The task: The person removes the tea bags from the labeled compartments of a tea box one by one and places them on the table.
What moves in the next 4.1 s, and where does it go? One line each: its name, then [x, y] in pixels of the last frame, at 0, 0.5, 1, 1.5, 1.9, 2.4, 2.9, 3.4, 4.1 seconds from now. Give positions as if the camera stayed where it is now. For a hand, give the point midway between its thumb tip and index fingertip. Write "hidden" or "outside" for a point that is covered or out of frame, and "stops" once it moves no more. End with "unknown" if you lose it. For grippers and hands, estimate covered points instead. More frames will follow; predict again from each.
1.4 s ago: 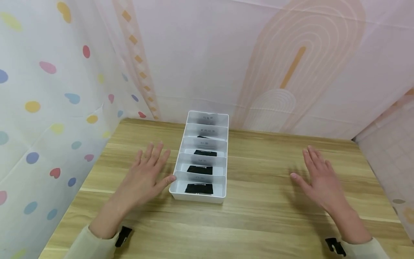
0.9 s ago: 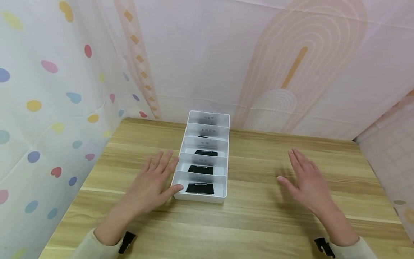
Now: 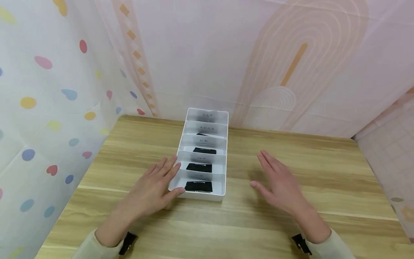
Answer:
white and black tea bag: [199, 186] [199, 186] [199, 186] [199, 186] [196, 186] [196, 186] [197, 190] [197, 190] [208, 176]
right hand: [245, 166] [227, 172] [207, 183] [195, 191] [195, 192] [197, 194] [197, 194] [198, 189] [208, 171]

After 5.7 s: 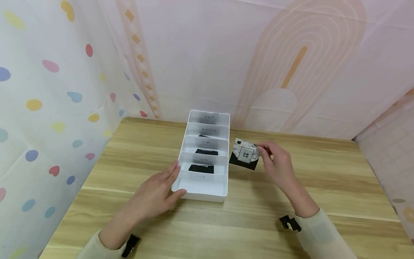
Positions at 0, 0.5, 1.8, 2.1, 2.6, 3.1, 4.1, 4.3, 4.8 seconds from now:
white and black tea bag: [245, 154] [248, 154] [245, 163] stops
right hand: [247, 148] [250, 147] [243, 153] [244, 155] [243, 156] [244, 155] [249, 149] [247, 150] [240, 152]

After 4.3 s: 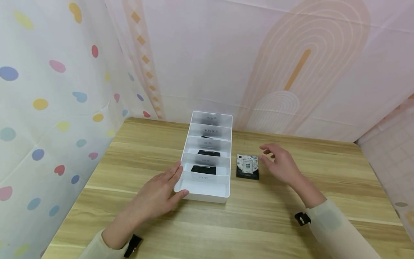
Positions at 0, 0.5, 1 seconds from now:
right hand: [249, 152] [243, 153] [229, 157]

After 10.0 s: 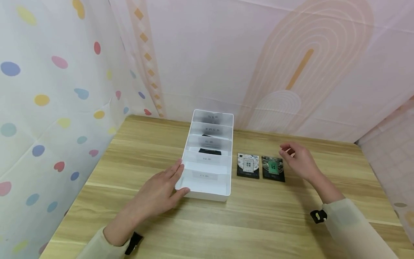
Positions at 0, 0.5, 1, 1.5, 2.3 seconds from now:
right hand: [270, 148] [268, 147] [261, 146] [246, 145] unknown

